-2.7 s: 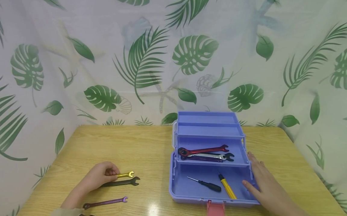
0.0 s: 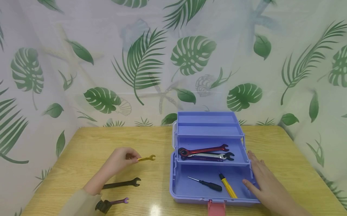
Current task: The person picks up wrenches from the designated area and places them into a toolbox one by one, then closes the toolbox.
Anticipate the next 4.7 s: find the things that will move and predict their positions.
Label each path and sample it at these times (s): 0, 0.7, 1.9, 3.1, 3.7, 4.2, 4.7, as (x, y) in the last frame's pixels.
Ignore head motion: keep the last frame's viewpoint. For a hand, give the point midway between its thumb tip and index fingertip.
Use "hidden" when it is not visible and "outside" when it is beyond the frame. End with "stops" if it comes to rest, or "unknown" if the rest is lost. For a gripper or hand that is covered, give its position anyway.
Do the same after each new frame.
gold wrench: (138, 160) (154, 150) (192, 149) (210, 155) (209, 155) (208, 159) (208, 159)
left hand: (148, 156) (162, 146) (197, 145) (214, 150) (214, 149) (213, 153) (212, 148)

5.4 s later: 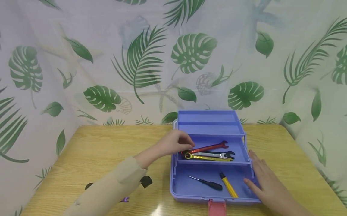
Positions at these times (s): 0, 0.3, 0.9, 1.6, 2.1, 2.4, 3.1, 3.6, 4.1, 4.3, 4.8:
black wrench: (89, 186) (89, 186) (89, 186) (89, 186) (89, 186) (89, 186) (89, 186) (114, 186) stops
left hand: (197, 144) (188, 143) (168, 149) (155, 159) (148, 165) (144, 166) (135, 171) (135, 175) stops

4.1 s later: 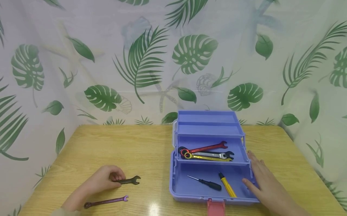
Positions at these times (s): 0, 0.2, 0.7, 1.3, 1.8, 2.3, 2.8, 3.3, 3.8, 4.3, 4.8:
black wrench: (117, 182) (117, 181) (116, 182) (116, 180) (117, 176) (121, 171) (131, 162) (144, 155) (162, 151) (174, 150) (188, 146)
left hand: (133, 177) (133, 177) (133, 177) (134, 175) (135, 172) (139, 167) (147, 159) (159, 152) (173, 148) (186, 147) (200, 143)

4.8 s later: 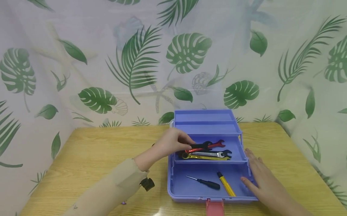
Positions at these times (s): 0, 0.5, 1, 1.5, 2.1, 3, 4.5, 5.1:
black wrench: (185, 146) (200, 145) (208, 147) (211, 151) (211, 150) (208, 137) stops
left hand: (197, 143) (211, 142) (217, 144) (215, 145) (217, 144) (207, 142) (154, 154) (137, 164)

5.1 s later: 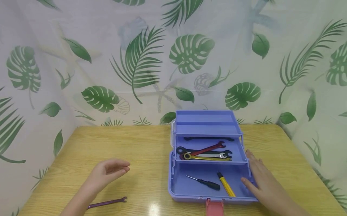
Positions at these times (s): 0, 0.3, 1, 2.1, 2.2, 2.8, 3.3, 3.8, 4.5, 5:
purple wrench: (105, 203) (105, 203) (105, 203) (105, 203) (105, 203) (108, 202) (108, 201) (112, 196) (124, 179) (135, 168)
left hand: (138, 162) (130, 168) (124, 182) (122, 193) (122, 193) (121, 196) (121, 194) (125, 190) (137, 174) (146, 164)

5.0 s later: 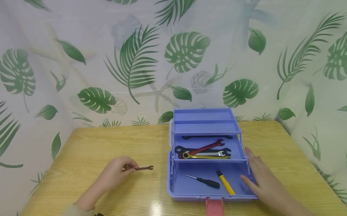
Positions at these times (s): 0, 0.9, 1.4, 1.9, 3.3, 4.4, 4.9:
purple wrench: (133, 169) (154, 147) (175, 145) (193, 147) (207, 151) (204, 151) (204, 151)
left hand: (145, 165) (164, 145) (182, 142) (200, 143) (210, 144) (190, 129) (178, 125)
right hand: (241, 157) (241, 156) (241, 157) (241, 157) (241, 157) (241, 153) (238, 139)

